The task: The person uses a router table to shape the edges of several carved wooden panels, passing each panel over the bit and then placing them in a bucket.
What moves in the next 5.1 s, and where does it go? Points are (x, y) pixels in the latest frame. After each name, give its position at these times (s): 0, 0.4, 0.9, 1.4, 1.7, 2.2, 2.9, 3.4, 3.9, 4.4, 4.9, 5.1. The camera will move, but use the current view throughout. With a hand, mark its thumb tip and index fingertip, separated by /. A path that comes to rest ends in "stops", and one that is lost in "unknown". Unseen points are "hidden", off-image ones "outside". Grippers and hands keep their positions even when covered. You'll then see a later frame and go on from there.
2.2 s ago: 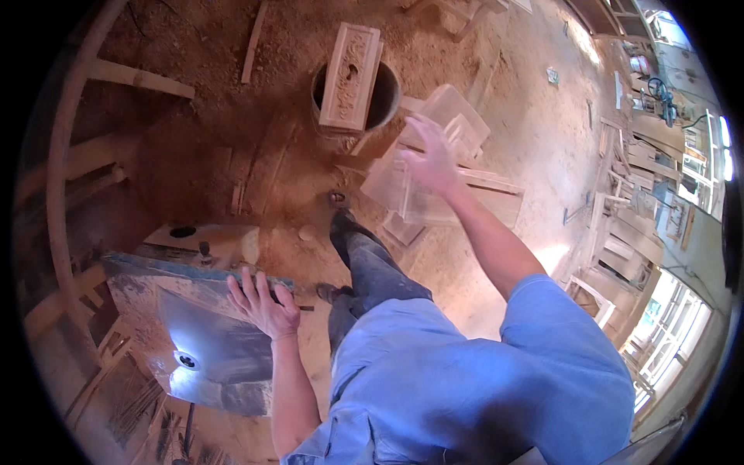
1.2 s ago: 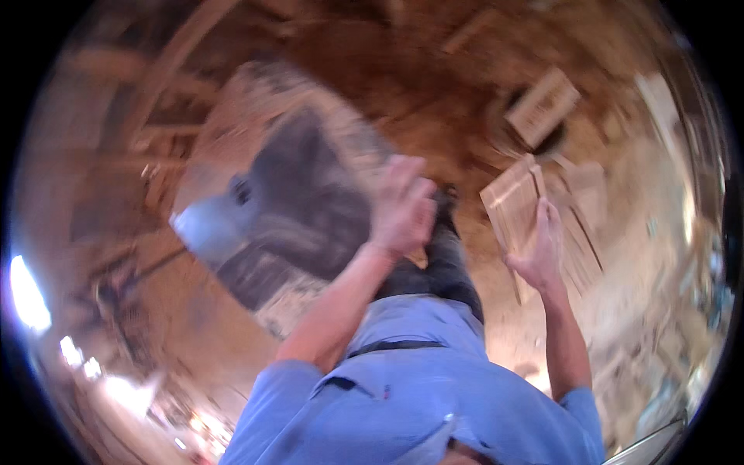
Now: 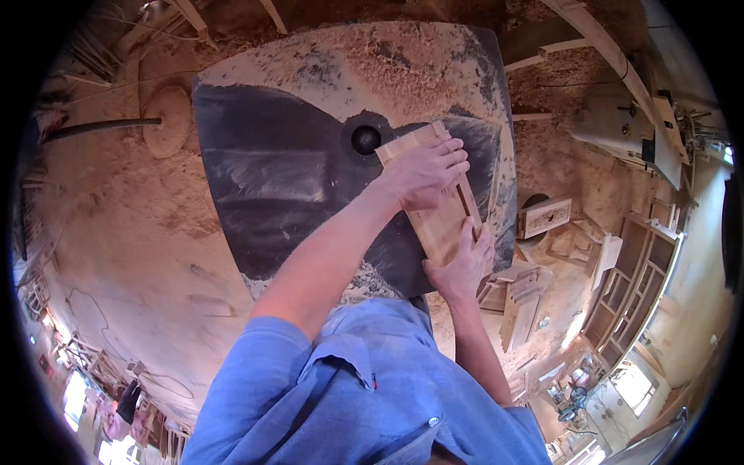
carved wooden panel: (435, 195) (428, 196) (417, 199) (403, 205) (393, 214) (390, 222) (392, 224) (390, 215) (362, 185) (325, 173) (290, 187) (283, 192)
left hand: (456, 181)/(464, 164) (449, 182)/(460, 165) (429, 186)/(445, 168) (412, 192)/(428, 173) (400, 198)/(414, 180) (388, 205)/(400, 185) (370, 197)/(386, 188) (358, 185)/(375, 174) (314, 146)/(325, 130) (275, 149)/(276, 124) (247, 202)/(235, 157) (231, 232)/(228, 176)
right hand: (431, 262)/(471, 217) (423, 264)/(466, 218) (422, 267)/(456, 218) (414, 273)/(445, 225) (406, 279)/(436, 230) (399, 284)/(425, 237) (394, 288)/(420, 249) (396, 276)/(418, 235) (377, 242)/(386, 193) (343, 224)/(341, 171) (315, 227)/(295, 174) (308, 228)/(284, 180)

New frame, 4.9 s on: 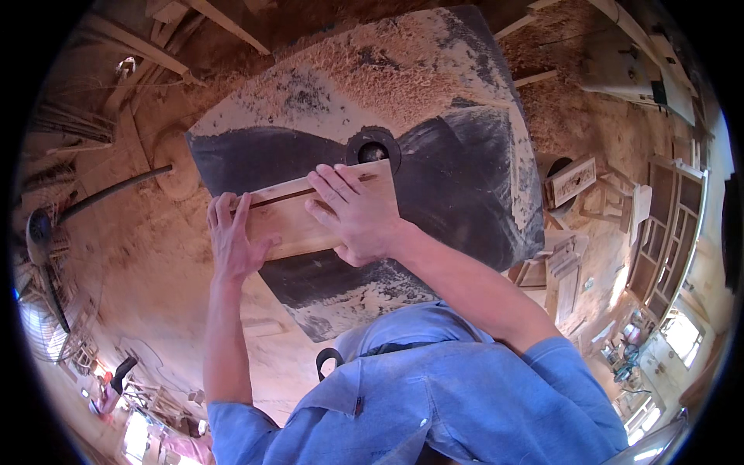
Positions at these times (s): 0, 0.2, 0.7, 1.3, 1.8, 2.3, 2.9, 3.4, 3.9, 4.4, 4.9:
carved wooden panel: (309, 215) (303, 220) (401, 206) (461, 208) (446, 206) (446, 205) (428, 213) (417, 225) (413, 232) (412, 230) (394, 217)
left hand: (271, 236)/(248, 196) (263, 266)/(247, 216) (382, 271)/(361, 219) (473, 219)/(479, 203) (465, 190)/(469, 168) (463, 188)/(468, 168) (440, 197)/(445, 176) (421, 209)/(426, 189) (409, 216)/(416, 195) (380, 215)/(394, 201) (349, 193)/(365, 172)
right hand: (342, 247)/(311, 202) (336, 249)/(301, 210) (449, 231)/(451, 192) (458, 276)/(489, 237) (457, 278)/(482, 233) (455, 279)/(479, 234) (451, 284)/(466, 240) (445, 289)/(456, 248) (442, 294)/(450, 254) (441, 289)/(449, 249) (427, 273)/(430, 226)

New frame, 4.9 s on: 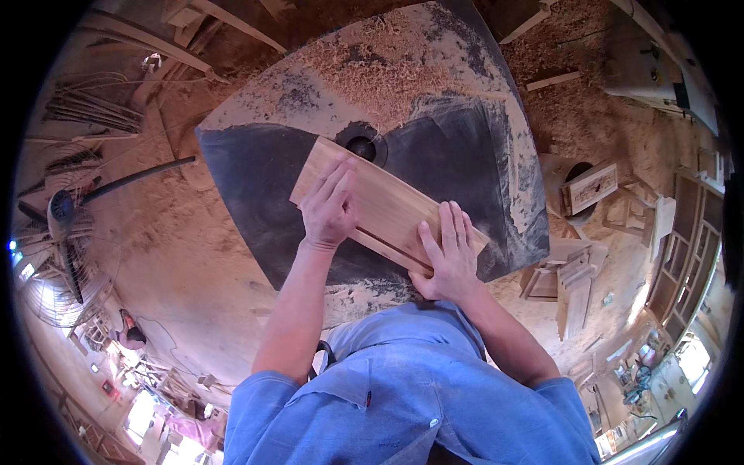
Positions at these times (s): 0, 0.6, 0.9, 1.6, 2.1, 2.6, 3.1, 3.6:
carved wooden panel: (385, 213) (335, 187) (309, 190) (237, 214) (301, 234) (458, 242) (581, 229) (578, 226)
left hand: (341, 187)/(354, 167) (277, 165)/(283, 145) (247, 179)/(249, 162) (244, 241)/(238, 229) (264, 247)/(270, 216) (419, 323)/(422, 232) (567, 310)/(552, 241) (572, 272)/(561, 232)
right hand: (420, 272)/(421, 223) (376, 239)/(361, 187) (351, 233)/(325, 184) (276, 244)/(262, 182) (361, 289)/(338, 242) (488, 304)/(458, 248) (569, 267)/(550, 228) (570, 249)/(556, 220)

